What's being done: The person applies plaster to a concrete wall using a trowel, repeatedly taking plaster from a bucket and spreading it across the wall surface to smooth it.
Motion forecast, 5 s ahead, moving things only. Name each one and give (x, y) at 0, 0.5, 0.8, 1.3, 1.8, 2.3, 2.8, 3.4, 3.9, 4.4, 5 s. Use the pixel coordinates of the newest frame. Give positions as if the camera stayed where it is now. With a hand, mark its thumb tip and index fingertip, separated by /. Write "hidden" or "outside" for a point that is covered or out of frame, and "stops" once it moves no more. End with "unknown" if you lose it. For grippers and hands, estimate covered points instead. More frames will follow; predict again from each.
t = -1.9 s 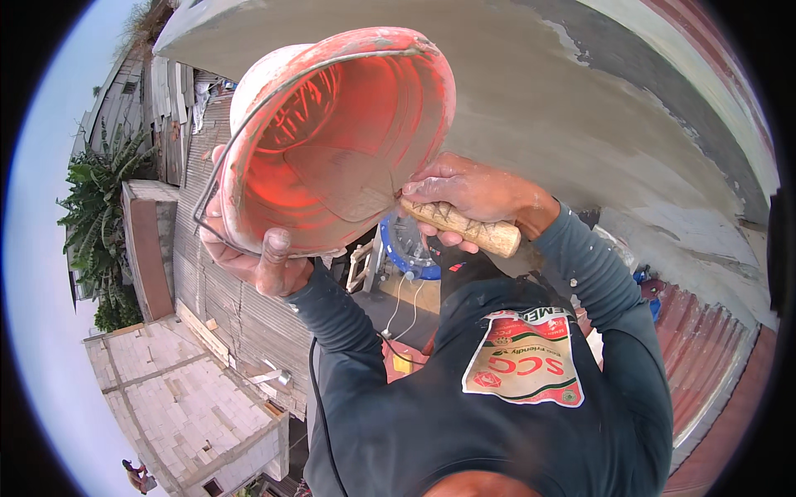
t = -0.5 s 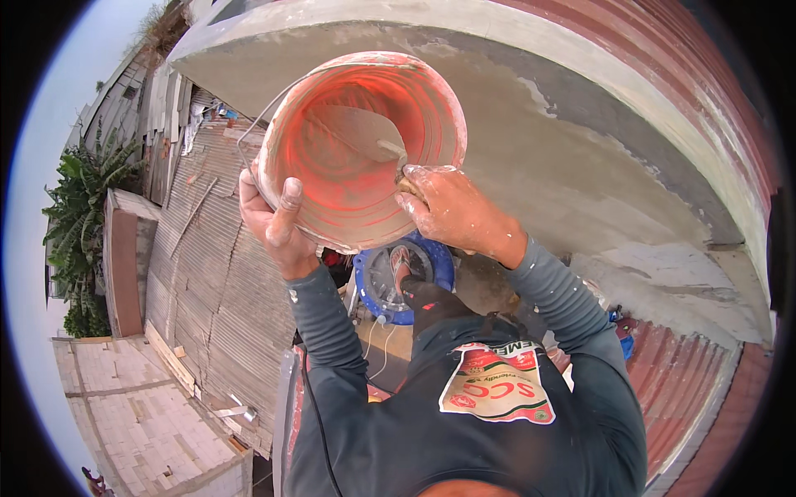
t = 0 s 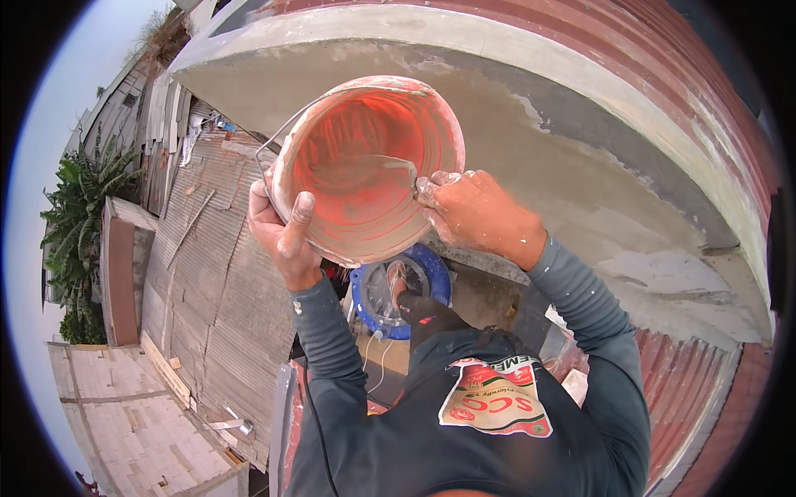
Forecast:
orange plastic bucket: (367, 169) (364, 167) (356, 164) (359, 164) (352, 154) (344, 158) (339, 154) (326, 169) (348, 166) (339, 171) (324, 175)
wooden-handled trowel: (398, 171) (400, 176) (398, 190) (402, 144) (405, 177) (396, 157) (394, 161) (400, 176) (385, 228) (473, 191) (429, 241)
left hand: (307, 194)/(283, 172) (307, 193)/(282, 172) (306, 189)/(282, 170) (312, 188)/(287, 175) (310, 182)/(284, 173) (308, 193)/(280, 182) (317, 197)/(292, 195) (312, 255)/(251, 211) (313, 260)/(259, 197) (288, 193)/(265, 179) (269, 186)/(258, 184)
right hand: (433, 210)/(430, 191) (445, 214)/(432, 183) (442, 220)/(424, 188) (440, 198)/(429, 167) (444, 215)/(431, 184) (434, 212)/(423, 183) (427, 213)/(420, 186) (419, 201)/(425, 195) (409, 229)/(396, 244) (504, 249)/(491, 226) (478, 272)/(452, 264)

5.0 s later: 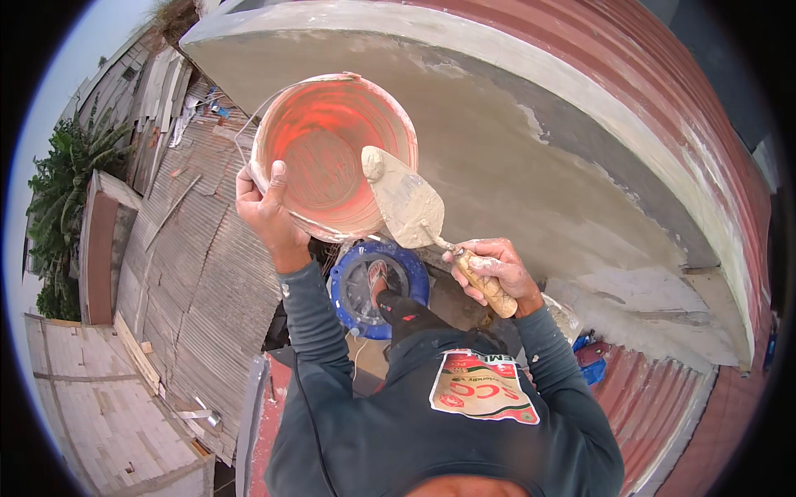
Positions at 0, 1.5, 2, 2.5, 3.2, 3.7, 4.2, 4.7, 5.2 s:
orange plastic bucket: (333, 157) (321, 194) (314, 205) (296, 256) (307, 286) (318, 292) (327, 297) (333, 292) (328, 299)
wooden-handled trowel: (429, 231) (438, 206) (416, 244) (351, 138) (315, 74) (292, 67) (321, 98) (352, 124) (363, 66)
left hand: (278, 160)/(266, 158) (280, 189)/(264, 180) (273, 204)/(262, 202) (265, 264)/(257, 264) (284, 297)/(276, 299) (298, 302)/(289, 304) (305, 309)/(297, 310) (311, 300)/(302, 301) (307, 307)/(298, 306)
right hand: (474, 264)/(449, 256) (473, 239)/(468, 214) (449, 269)/(443, 246) (361, 166)/(367, 155) (317, 96)/(326, 100) (293, 85)/(302, 90) (325, 116)/(332, 117) (351, 136)/(357, 140) (368, 96)/(374, 80)

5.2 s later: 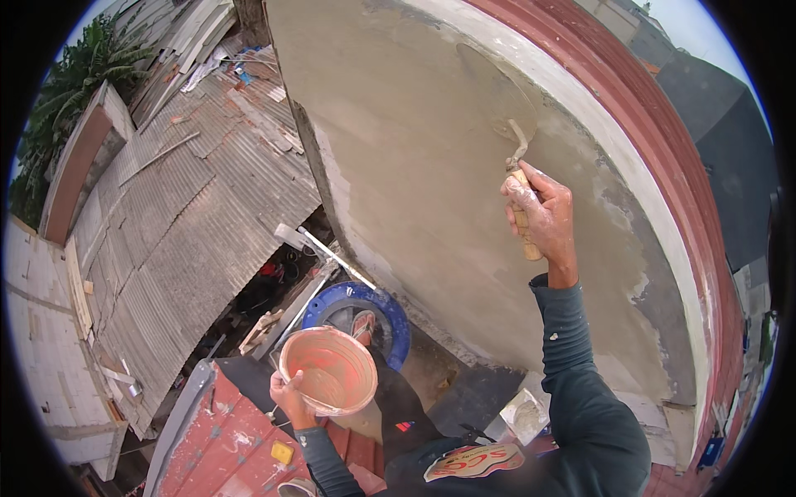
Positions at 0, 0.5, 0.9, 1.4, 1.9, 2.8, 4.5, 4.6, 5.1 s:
orange plastic bucket: (327, 370) (335, 366) (334, 366) (335, 364) (347, 362) (355, 353) (370, 354) (370, 353) (382, 349)
wooden-handled trowel: (514, 137) (463, 202) (509, 213) (540, 194) (488, 251) (575, 247) (543, 285) (540, 288) (597, 283)
left hand: (300, 372)/(289, 368) (306, 368)/(295, 362) (305, 367)/(294, 361) (304, 363)/(293, 357) (315, 360)/(304, 348) (322, 347)/(314, 337) (338, 345)/(329, 332) (338, 345)/(329, 332) (351, 339)/(344, 327)
right hand: (509, 182)/(512, 159) (461, 229)/(465, 222) (504, 252)/(515, 227) (527, 242)/(537, 223) (487, 282)/(491, 284) (561, 290)/(572, 269) (543, 314)/(540, 300) (539, 317)/(539, 303) (582, 324)/(590, 301)

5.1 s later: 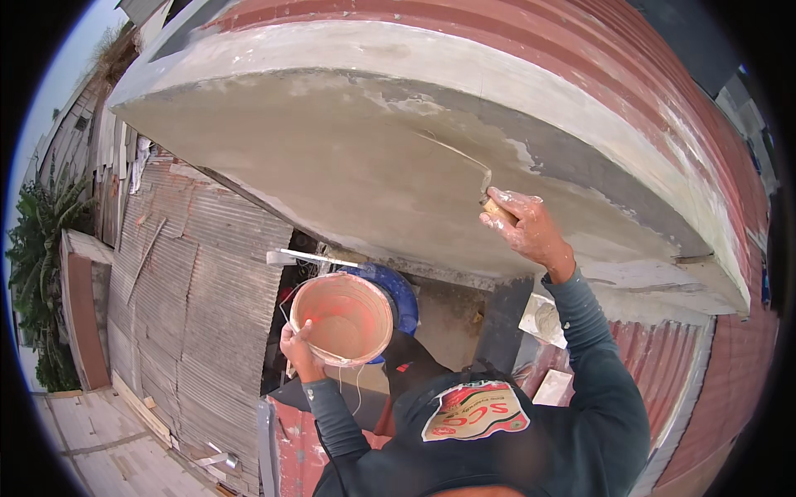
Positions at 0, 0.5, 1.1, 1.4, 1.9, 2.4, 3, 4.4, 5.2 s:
orange plastic bucket: (341, 319) (341, 322) (347, 322) (345, 320) (351, 314) (346, 323) (355, 322) (580, 55) hidden
wooden-handled trowel: (480, 173) (503, 186) (486, 194) (527, 172) (499, 178) (432, 149) (443, 175) (575, 396) (528, 364)
left hand: (311, 322)/(302, 316) (310, 322)/(302, 317) (316, 320)/(307, 314) (314, 320)/(305, 314) (319, 315)/(310, 309) (314, 325)/(305, 321) (324, 321)/(313, 316) (550, 27)/outside (513, 318)/(513, 312)
right hand: (482, 220)/(485, 193) (512, 228)/(515, 200) (496, 224)/(492, 208) (536, 221)/(538, 196) (515, 222)/(516, 198) (452, 188)/(452, 166) (457, 209)/(458, 194) (563, 404)/(562, 399) (528, 363)/(525, 364)

